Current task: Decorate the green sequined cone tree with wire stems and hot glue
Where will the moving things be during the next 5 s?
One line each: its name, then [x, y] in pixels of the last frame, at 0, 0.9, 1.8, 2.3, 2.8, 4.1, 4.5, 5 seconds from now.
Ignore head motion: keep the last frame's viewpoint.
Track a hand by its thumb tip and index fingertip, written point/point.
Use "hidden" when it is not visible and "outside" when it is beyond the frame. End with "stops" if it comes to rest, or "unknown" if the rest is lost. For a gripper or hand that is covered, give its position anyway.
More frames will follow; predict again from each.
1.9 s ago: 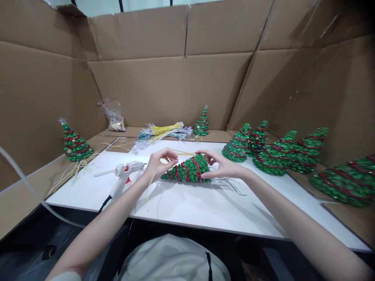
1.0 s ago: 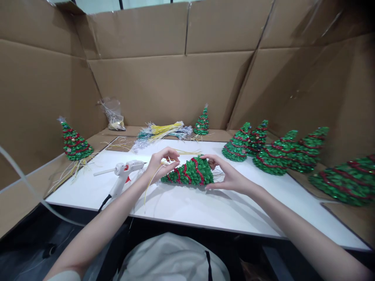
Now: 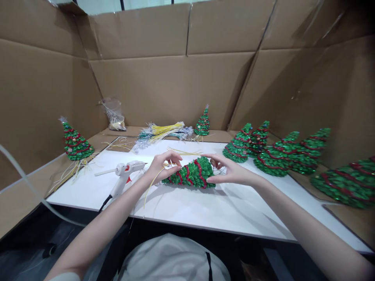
yellow wire stem with small ornament: [151, 184] [150, 185] [153, 190] [161, 197] [157, 190] [157, 179] [168, 166] [166, 167]
left hand: [181, 167]/[181, 161] [183, 172]/[184, 165] [182, 171]/[184, 166] [183, 173]/[180, 174] [179, 169]/[184, 166] [182, 170]/[184, 167] [178, 167]/[180, 164] [178, 167]/[180, 163]
right hand: [209, 180]/[201, 156] [212, 194]/[208, 161] [212, 174]/[214, 162] [207, 169]/[214, 178] [204, 165]/[214, 179] [198, 160]/[207, 174] stops

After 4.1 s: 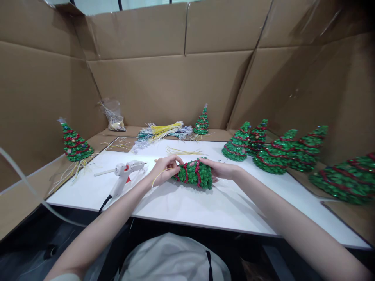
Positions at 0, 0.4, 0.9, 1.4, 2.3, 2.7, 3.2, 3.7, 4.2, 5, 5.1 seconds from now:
yellow wire stem with small ornament: [156, 179] [167, 166] [165, 166] [166, 167] [169, 166] [171, 166] [172, 166] [174, 167] [176, 168] stops
left hand: [181, 169]/[183, 166] [177, 166]/[179, 163] [177, 166]/[179, 163] [177, 167]/[179, 163] [176, 168]/[179, 165] [179, 170]/[181, 168] [174, 166]/[172, 166] [172, 166]/[171, 166] [174, 168]/[172, 168] [180, 171]/[177, 172] [180, 171]/[177, 173]

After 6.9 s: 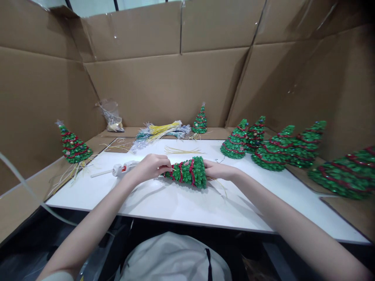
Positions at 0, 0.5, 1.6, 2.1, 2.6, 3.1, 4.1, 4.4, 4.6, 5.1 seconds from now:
white hot glue gun with red trigger: [120, 170] [120, 170] [120, 170] [120, 170] [120, 170] [120, 170] [120, 170] [120, 170] [123, 173] [145, 181]
left hand: [172, 170]/[171, 172] [172, 169]/[170, 173] [172, 170]/[165, 170] [173, 170]/[167, 172] [171, 166]/[172, 167] [170, 165]/[171, 169] [111, 206]/[109, 209] [119, 190]/[115, 182] [128, 183]/[122, 186] [141, 189]/[142, 189]

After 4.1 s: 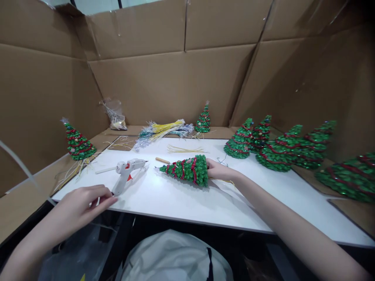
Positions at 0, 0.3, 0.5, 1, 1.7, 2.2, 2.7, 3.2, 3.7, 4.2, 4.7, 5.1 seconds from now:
white hot glue gun with red trigger: [125, 172] [125, 172] [127, 170] [150, 178] [162, 182] [163, 184] stops
left hand: [115, 202]/[113, 205] [122, 187]/[119, 179] [131, 180]/[125, 183] [144, 187]/[145, 186] [150, 189]/[155, 187] [141, 192]/[153, 188] [142, 191]/[152, 189] [145, 191]/[152, 190] stops

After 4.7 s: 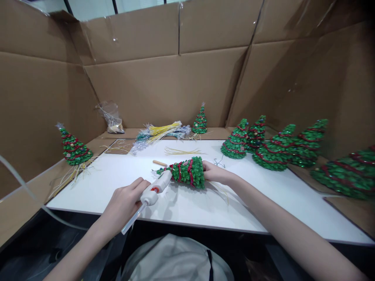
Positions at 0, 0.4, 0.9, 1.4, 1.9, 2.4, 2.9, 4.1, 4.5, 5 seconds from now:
white hot glue gun with red trigger: [155, 190] [156, 190] [156, 190] [157, 190] [155, 190] [154, 186] [152, 192] [123, 175] stops
left hand: [142, 197]/[149, 195] [143, 197]/[149, 195] [144, 198]/[148, 196] [143, 198]/[149, 196] [143, 198]/[148, 196] [142, 195]/[148, 192] [139, 198]/[147, 196] [124, 184]/[118, 185] [132, 192]/[128, 201] [175, 158]/[181, 156]

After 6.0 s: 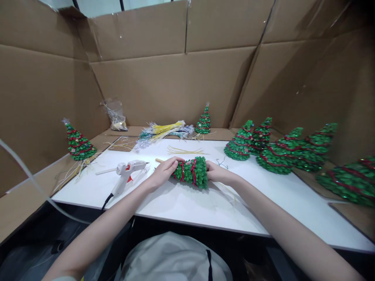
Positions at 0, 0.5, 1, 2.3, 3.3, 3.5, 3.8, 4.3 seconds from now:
left hand: [179, 161]/[186, 161] [178, 162]/[185, 162] [179, 162]/[185, 164] [180, 163]/[185, 166] [178, 162]/[185, 161] [172, 167]/[179, 165] [169, 176]/[178, 170] [169, 178]/[178, 172]
right hand: [198, 178]/[194, 177] [196, 177]/[190, 175] [195, 177]/[188, 174] [195, 178]/[190, 176] [195, 178]/[189, 175] [195, 178]/[190, 176] [195, 177]/[188, 174] [194, 177]/[185, 170]

